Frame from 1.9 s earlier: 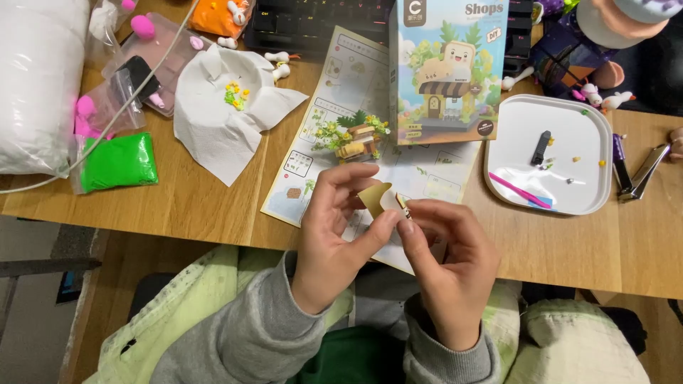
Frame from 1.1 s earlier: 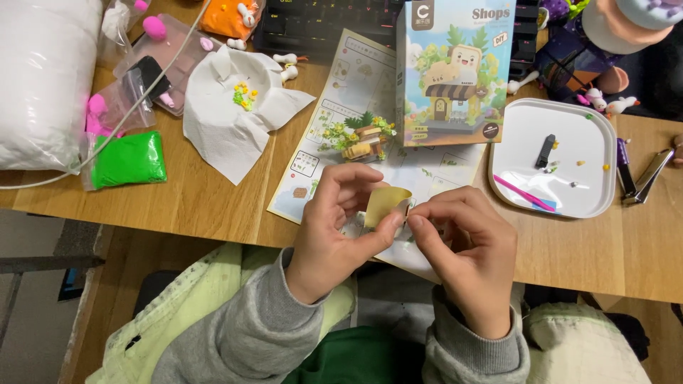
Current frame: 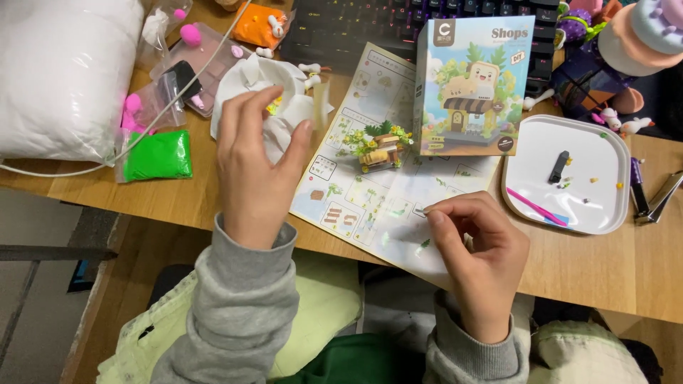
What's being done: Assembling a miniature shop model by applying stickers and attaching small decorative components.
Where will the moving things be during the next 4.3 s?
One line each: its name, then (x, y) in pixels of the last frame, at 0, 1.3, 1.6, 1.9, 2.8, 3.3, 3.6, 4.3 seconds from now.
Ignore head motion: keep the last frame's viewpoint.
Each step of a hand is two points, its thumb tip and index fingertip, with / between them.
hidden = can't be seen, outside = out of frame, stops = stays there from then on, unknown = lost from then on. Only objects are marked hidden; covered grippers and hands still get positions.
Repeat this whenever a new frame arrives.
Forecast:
small sticker sheet with yellow backing: (320, 107) (344, 105) stops
miniature shop model: (379, 148) (379, 148) (379, 148) (379, 148) (379, 148) (381, 151) (401, 172) (412, 178)
thin white sign sticker: (420, 211) (413, 201) (411, 200) (410, 199) (425, 191) (429, 187) (434, 190) (436, 185)
left hand: (301, 123)/(281, 91) (408, 209)/(397, 191) (406, 205)/(391, 189) (398, 198)/(386, 176) (387, 179)/(347, 110) (389, 166)/(355, 105) (391, 177)/(385, 130) (405, 177)/(400, 144)
right hand: (433, 210)/(431, 216) (441, 223)/(421, 202) (439, 222)/(421, 202) (433, 211)/(434, 208) (437, 192)/(436, 195) (445, 190)/(438, 193) (451, 196)/(441, 194) (456, 194)/(446, 191)

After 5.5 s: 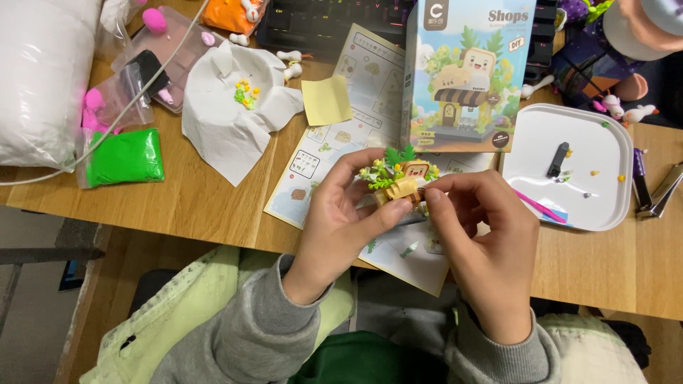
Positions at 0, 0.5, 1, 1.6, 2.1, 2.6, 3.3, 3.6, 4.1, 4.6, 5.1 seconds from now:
miniature shop model: (401, 180) (396, 177) (323, 161) outside (463, 18) (473, 13) outside outside outside outside outside
thin white sign sticker: (423, 189) (415, 184) (489, 169) outside outside outside outside outside outside outside (443, 7)
left hand: (405, 207)/(388, 156) (399, 204)/(381, 158) (312, 167)/(312, 125) (472, 3)/outside (465, 56)/outside (441, 38)/(433, 16) outside outside (433, 4)/(437, 2) (427, 7)/(426, 8) (424, 1)/(420, 9)
right hand: (436, 190)/(433, 196) (426, 186)/(428, 193) (523, 194)/(505, 175) outside (497, 4)/outside (510, 5)/outside outside (512, 16)/outside (485, 31)/outside (466, 50)/outside (453, 58)/(457, 2)

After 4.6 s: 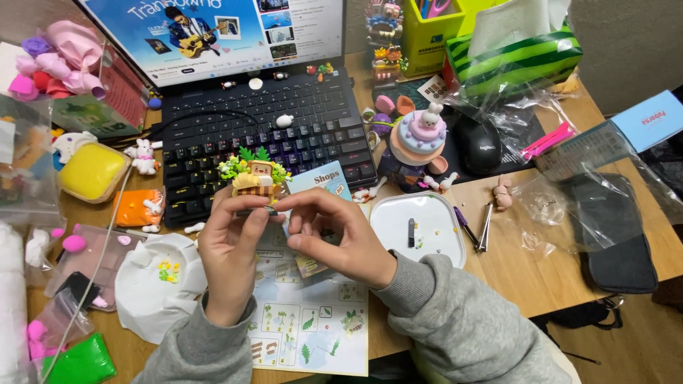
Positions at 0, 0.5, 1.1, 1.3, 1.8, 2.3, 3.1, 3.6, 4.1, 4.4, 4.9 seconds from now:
miniature shop model: (254, 179) (248, 181) (246, 179) (257, 183) (259, 185) (264, 185) (276, 196) (278, 195) (282, 195) (283, 196) (287, 198)
thin white sign sticker: (271, 208) (270, 209) (270, 212) (282, 216) (287, 220) (299, 210) (302, 200) (303, 200) hidden hidden hidden
left hand: (261, 210)/(265, 203) (257, 210)/(260, 207) (257, 215)/(262, 210) (268, 218)/(271, 214) (274, 221)/(276, 218) (268, 218)/(276, 206) (277, 221)/(262, 185) (282, 224)/(267, 189) (289, 227)/(269, 193) (292, 227)/(272, 197) (295, 230)/(276, 205)
right hand: (288, 239)/(277, 203) (285, 241)/(275, 208) (285, 224)/(279, 201) (291, 217)/(291, 211) (293, 215)/(295, 213) (303, 208)/(305, 210) (308, 200)/(309, 200) stops

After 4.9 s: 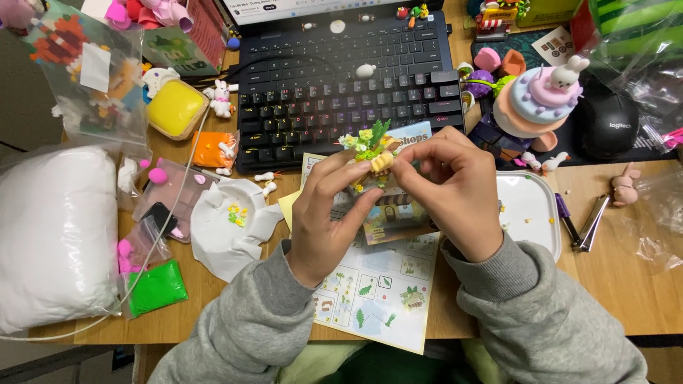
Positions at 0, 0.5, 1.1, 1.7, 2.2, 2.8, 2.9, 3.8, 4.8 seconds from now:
miniature shop model: (374, 156) (376, 160) (367, 153) (371, 153) (369, 160) (365, 151) (363, 151) (356, 142) (349, 141)
thin white sign sticker: hidden hidden (396, 152) (389, 155) (381, 168) (377, 159) (376, 158) hidden hidden
left hand: (375, 192)/(362, 162) (378, 191)/(373, 169) (367, 189)/(341, 150) (369, 187)/(347, 146) (357, 177)/(349, 143) (364, 183)/(350, 146) (363, 182)/(348, 147) (354, 178)/(334, 146) (353, 181)/(325, 152)
right hand: (396, 161)/(398, 159) (395, 159)/(397, 157) (401, 154)/(406, 155) (402, 153)/(412, 156) (393, 171)/(388, 163) (393, 171)/(384, 157) (392, 170)/(382, 155) (399, 162)/(386, 152) (404, 158)/(387, 152)

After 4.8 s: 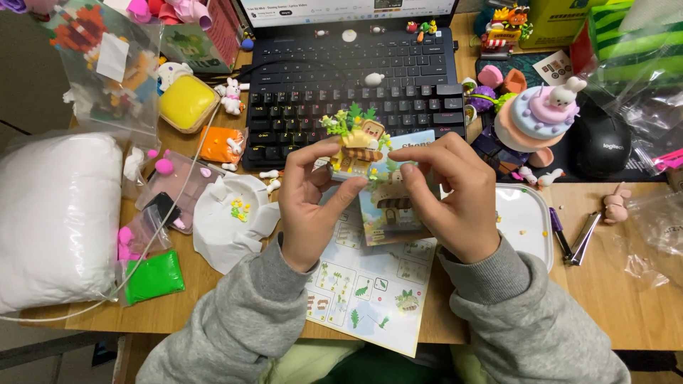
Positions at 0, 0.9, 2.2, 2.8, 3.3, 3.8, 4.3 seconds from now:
miniature shop model: (357, 143) (330, 151) (341, 257) (330, 265) stops
left hand: (360, 182)/(334, 152) (322, 167)/(311, 149) (343, 280)/(311, 252) (332, 290)/(312, 241) (280, 280)/(268, 246) (265, 251)/(289, 217) (258, 252)/(238, 233)
right hand: (409, 163)/(394, 156) (474, 127)/(464, 122) (384, 321)/(378, 293) (388, 311)/(383, 297) (434, 259)/(431, 261) (460, 256)/(462, 254) (471, 258)/(471, 252)

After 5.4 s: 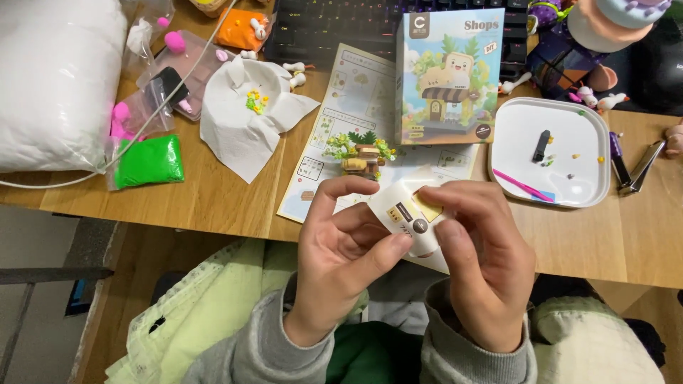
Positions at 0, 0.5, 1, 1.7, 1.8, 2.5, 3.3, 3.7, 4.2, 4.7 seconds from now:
small sticker sheet with yellow backing: (409, 213) (409, 215) (403, 225) (380, 222) (380, 224) (379, 235) (307, 167) stops
round brown sticker: (420, 225) (421, 218) (412, 221) (399, 222) (398, 224) (404, 231) (404, 231) (405, 231) (409, 224) (407, 220)
left hand: (404, 240)/(378, 193) (403, 234)/(370, 198) (401, 229)/(400, 209) (390, 223)/(396, 197) (389, 224)/(398, 198) (389, 239)/(396, 218) (360, 216)/(356, 211) (396, 236)/(404, 232) (400, 228)/(405, 226) (400, 222)/(401, 225)
right hand: (449, 220)/(427, 195) (424, 233)/(434, 208) (421, 229)/(418, 217) (406, 225)/(407, 224) (407, 228)/(407, 226) (416, 223)/(416, 225) (444, 220)/(446, 216) (420, 228)/(420, 232) (413, 228)/(421, 232) (413, 220)/(416, 224)

